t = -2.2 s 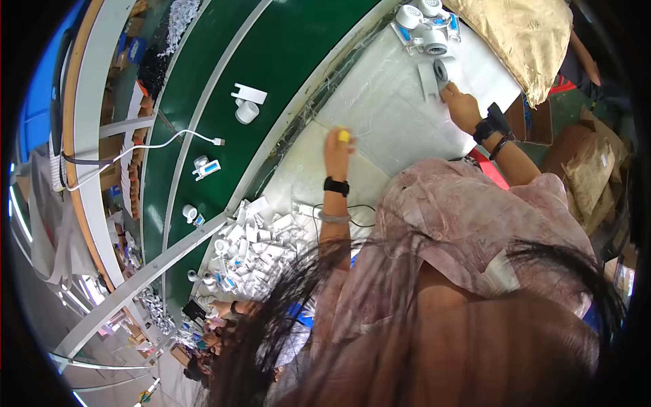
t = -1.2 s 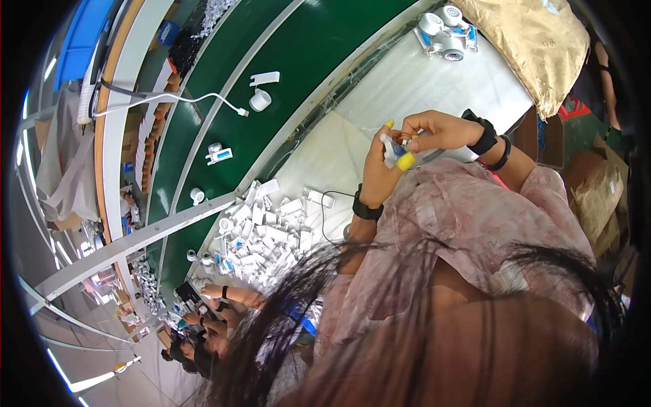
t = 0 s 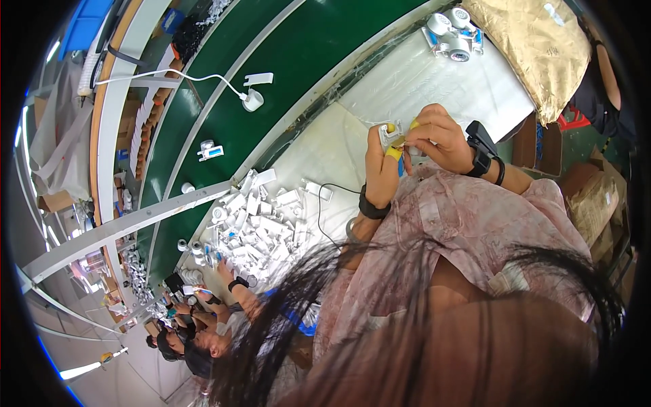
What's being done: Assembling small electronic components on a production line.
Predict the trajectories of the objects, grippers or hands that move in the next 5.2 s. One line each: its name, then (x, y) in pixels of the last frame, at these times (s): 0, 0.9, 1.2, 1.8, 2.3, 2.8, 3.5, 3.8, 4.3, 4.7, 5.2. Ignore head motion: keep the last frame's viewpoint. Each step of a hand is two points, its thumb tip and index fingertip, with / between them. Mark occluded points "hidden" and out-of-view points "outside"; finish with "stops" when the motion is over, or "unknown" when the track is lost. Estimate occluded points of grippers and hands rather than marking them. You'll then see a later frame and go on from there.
white mini fan with blue battery: (394, 140) (396, 140) (394, 139) (394, 129) (288, 69) (234, 88) stops
white mini fan with blue battery: (456, 49) (456, 49) (456, 49) (456, 49) (456, 49) (441, 48) (417, 141) (406, 141) (392, 135) (393, 133) (400, 136)
left hand: (394, 147)/(395, 129) (399, 150)/(400, 129) (402, 148)/(397, 125) (389, 137)/(395, 128) (284, 96)/(287, 94) (363, 129)/(367, 125) (401, 136)/(399, 115) (398, 138)/(400, 122) (388, 127)/(394, 120) (393, 132)/(394, 121) (403, 143)/(402, 125)
right hand: (413, 141)/(411, 136) (412, 142)/(411, 138) (412, 143)/(411, 138) (407, 140)/(404, 135) (438, 93)/(433, 81) (437, 60)/(438, 58) (414, 127)/(411, 135) (428, 147)/(419, 150) (422, 123)/(421, 117) (420, 128)/(419, 121) (418, 136)/(417, 132)

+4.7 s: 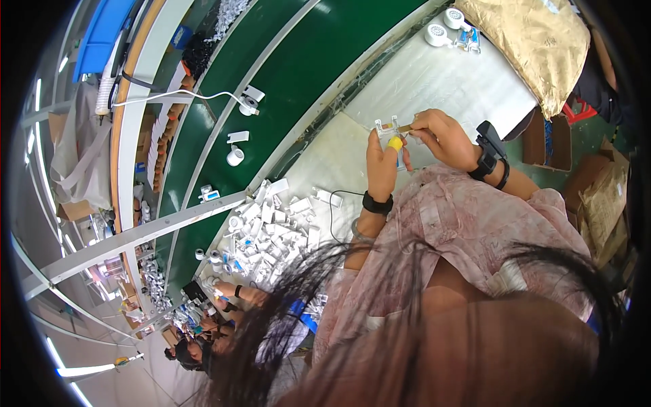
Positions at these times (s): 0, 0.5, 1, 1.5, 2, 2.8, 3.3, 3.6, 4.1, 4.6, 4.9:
white mini fan with blue battery: (393, 139) (398, 142) (404, 143) (404, 142) (400, 138) (401, 134) (396, 128) (364, 106) (283, 92) stops
white mini fan with blue battery: (459, 25) (459, 25) (459, 25) (459, 25) (459, 25) (459, 25) (459, 25) (459, 25) (463, 26) (454, 63) (414, 124)
left hand: (392, 138)/(394, 128) (402, 149)/(400, 132) (407, 154)/(406, 135) (407, 146)/(404, 137) (401, 142)/(403, 138) (403, 141)/(407, 140) (396, 139)/(400, 134) (345, 103)/(352, 101) (337, 131)/(325, 124) (397, 134)/(389, 119) (418, 138)/(403, 105)
right hand: (418, 133)/(416, 127) (416, 141)/(415, 137) (417, 143)/(415, 138) (417, 143)/(414, 138) (413, 143)/(410, 137) (415, 145)/(411, 137) (406, 136)/(404, 130) (422, 96)/(415, 85) (468, 46)/(466, 40) (451, 52)/(448, 55) (413, 124)/(412, 127)

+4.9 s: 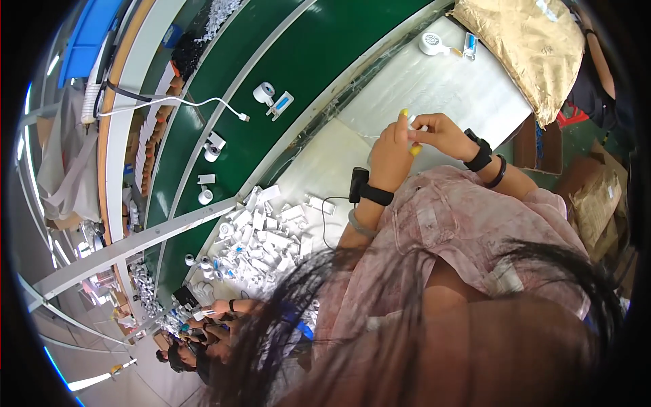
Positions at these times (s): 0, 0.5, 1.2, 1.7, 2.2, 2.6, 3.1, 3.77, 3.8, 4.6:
white mini fan with blue battery: (413, 135) (402, 150) (390, 148) (399, 151) (404, 150) (403, 150) (402, 150) (404, 151) (404, 151) (388, 144)
left hand: (416, 148)/(402, 114) (396, 153)/(385, 120) (382, 136)/(391, 132) (394, 150)/(397, 134) (404, 154)/(406, 141) (403, 156)/(403, 141) (406, 155)/(400, 136) (405, 155)/(404, 141) (405, 155)/(405, 141) (373, 136)/(383, 133)
right hand: (411, 134)/(409, 137) (411, 146)/(405, 157) (415, 138)/(410, 128) (413, 148)/(410, 143) (417, 149)/(413, 143) (415, 149)/(412, 145) (413, 151)/(412, 144) (417, 152)/(414, 148) (417, 152)/(415, 149) (413, 137)/(407, 126)

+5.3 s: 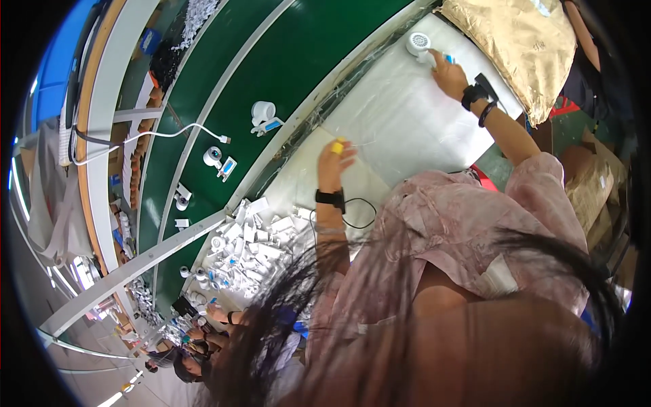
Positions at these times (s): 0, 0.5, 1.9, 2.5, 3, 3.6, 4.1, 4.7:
white mini fan with blue battery: (428, 52) (400, 137) (372, 173) (379, 143) (389, 133) (399, 141) (406, 152) (407, 176)
left hand: (337, 144)/(341, 139) (395, 157)/(383, 140) (365, 160)/(372, 152) (380, 166)/(371, 148) (387, 167)/(379, 148) (391, 168)/(386, 149) (395, 168)/(392, 152) (398, 175)/(390, 157)
right hand: (435, 69)/(430, 51) (395, 126)/(387, 126) (390, 142)/(384, 136) (392, 151)/(388, 146) (394, 149)/(392, 142) (400, 153)/(397, 148) (405, 156)/(404, 148) unknown

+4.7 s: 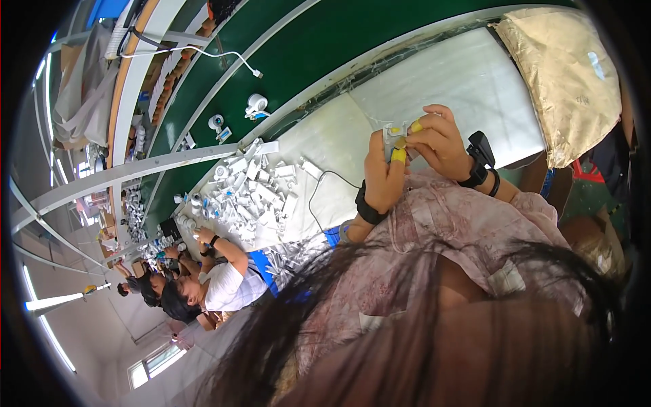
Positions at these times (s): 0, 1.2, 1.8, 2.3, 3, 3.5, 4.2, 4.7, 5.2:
white mini fan with blue battery: (398, 140) (395, 140) (393, 138) (390, 137) (387, 137) (395, 128) (394, 129) (398, 130) (387, 135)
left hand: (399, 150)/(397, 133) (394, 148)/(397, 134) (394, 141)/(395, 129) (387, 139)/(391, 132) (365, 132)/(380, 124) (363, 135)/(377, 126) (358, 136)/(371, 125) (373, 141)/(387, 133) (362, 136)/(393, 140)

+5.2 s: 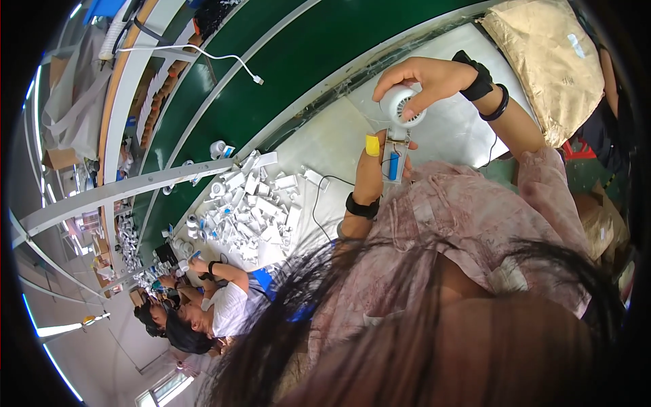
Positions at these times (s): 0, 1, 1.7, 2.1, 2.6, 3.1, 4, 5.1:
white mini fan with blue battery: (400, 128) (378, 133) (361, 130) (355, 134) (315, 230) (311, 263) (297, 192) (305, 186)
white plastic handle cover: (316, 179) (316, 179) (316, 179) (316, 179) (316, 179) (307, 194) (321, 194) (326, 186)
left hand: (374, 132)/(403, 134) (365, 113)/(375, 104) (350, 118)/(339, 110) (346, 123)/(338, 119) (293, 232)/(292, 221) (293, 272)/(289, 262) (277, 195)/(277, 188) (289, 184)/(286, 181)
right hand: (406, 119)/(378, 99) (373, 101)/(362, 103) (383, 145)/(372, 126) (382, 156)/(367, 135) (341, 162)/(340, 155) (320, 189)/(318, 180) (332, 199)/(325, 181) (334, 193)/(332, 174)

